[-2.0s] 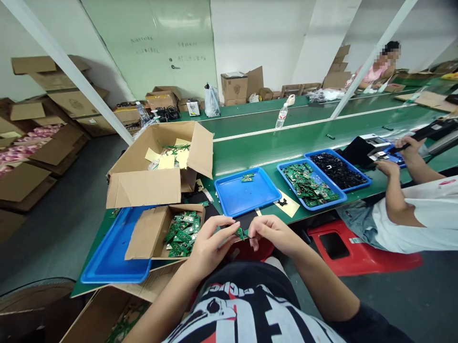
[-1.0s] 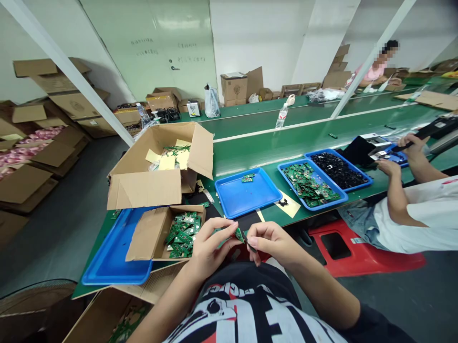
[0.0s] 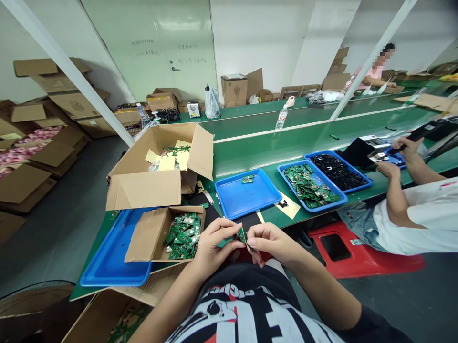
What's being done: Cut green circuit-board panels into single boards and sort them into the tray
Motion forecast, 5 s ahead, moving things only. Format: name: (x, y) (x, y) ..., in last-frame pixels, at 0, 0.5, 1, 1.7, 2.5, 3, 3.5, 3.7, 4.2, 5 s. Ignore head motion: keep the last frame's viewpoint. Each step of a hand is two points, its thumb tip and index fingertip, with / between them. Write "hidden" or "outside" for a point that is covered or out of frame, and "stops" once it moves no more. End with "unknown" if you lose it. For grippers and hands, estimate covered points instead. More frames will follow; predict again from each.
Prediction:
small green circuit board: (242, 235) (241, 237) (235, 230) (239, 233) (237, 244) (238, 247) (237, 247) (237, 241) (246, 230) (307, 187)
left hand: (241, 244)/(244, 228) (243, 250)/(243, 233) (238, 240)/(235, 224) (240, 244)/(238, 227) (237, 235)/(242, 225) (237, 235)/(242, 233) (233, 233)/(236, 232) (233, 231)/(233, 229) (242, 221)/(242, 220) (251, 218)/(248, 216)
right hand: (246, 241)/(254, 252) (242, 244)/(249, 247) (243, 240)/(242, 237) (240, 234)/(244, 236) (243, 234)/(243, 236) (243, 232)/(242, 235) (260, 213)/(261, 216) (248, 234)/(248, 224) (250, 234)/(253, 222) (303, 187)/(307, 184)

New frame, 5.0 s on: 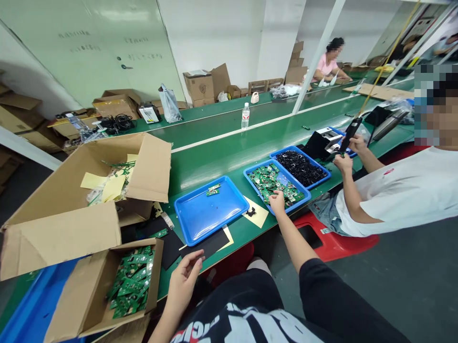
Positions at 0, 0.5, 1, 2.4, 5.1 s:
left hand: (202, 261)/(203, 254) (202, 263)/(202, 257) (198, 270)/(199, 262) (189, 268)/(191, 262) unknown
right hand: (269, 197)/(272, 192) (273, 196)/(273, 191) (253, 211)/(254, 214) (253, 213)/(257, 214) (253, 182)/(256, 176)

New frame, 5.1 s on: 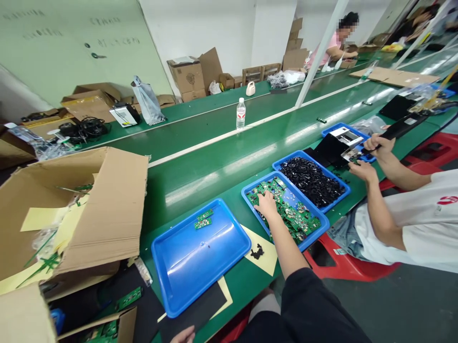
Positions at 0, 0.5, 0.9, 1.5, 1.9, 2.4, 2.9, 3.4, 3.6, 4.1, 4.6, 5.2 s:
small green circuit board: hidden (257, 198) (248, 211) hidden hidden hidden hidden hidden hidden hidden hidden hidden
right hand: (255, 206)/(258, 196) (257, 201)/(257, 194) (244, 211)/(247, 198) unknown

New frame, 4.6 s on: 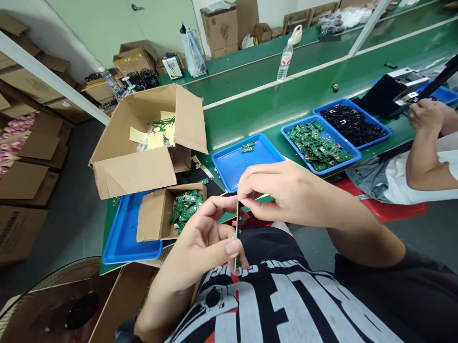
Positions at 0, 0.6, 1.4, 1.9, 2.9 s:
small green circuit board: (238, 235) (234, 237) (229, 229) (231, 212) (236, 211)
left hand: (242, 246)/(241, 207) (233, 244)/(242, 210) (223, 237)/(242, 206) (235, 231)/(226, 186) (242, 233)/(230, 194)
right hand: (248, 199)/(246, 209) (253, 203)/(249, 211) (245, 193)/(247, 202) (256, 187)/(250, 194) (244, 213)/(241, 215)

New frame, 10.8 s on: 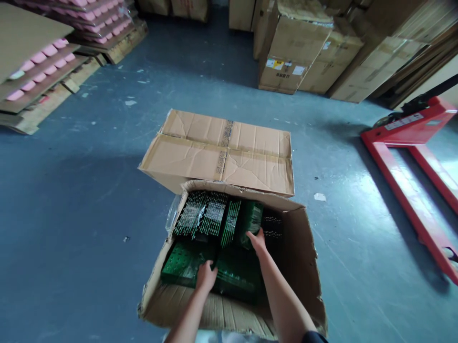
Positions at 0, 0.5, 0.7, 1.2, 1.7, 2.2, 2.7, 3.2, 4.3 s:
stack of green circuit-board panels: (249, 224) (275, 248) (328, 286) hidden hidden hidden hidden hidden hidden
left hand: (215, 268)/(213, 262) (237, 253)/(228, 245) (300, 262)/(280, 235) unknown
right hand: (248, 232)/(254, 227) (290, 264)/(290, 254) outside/(358, 298) unknown

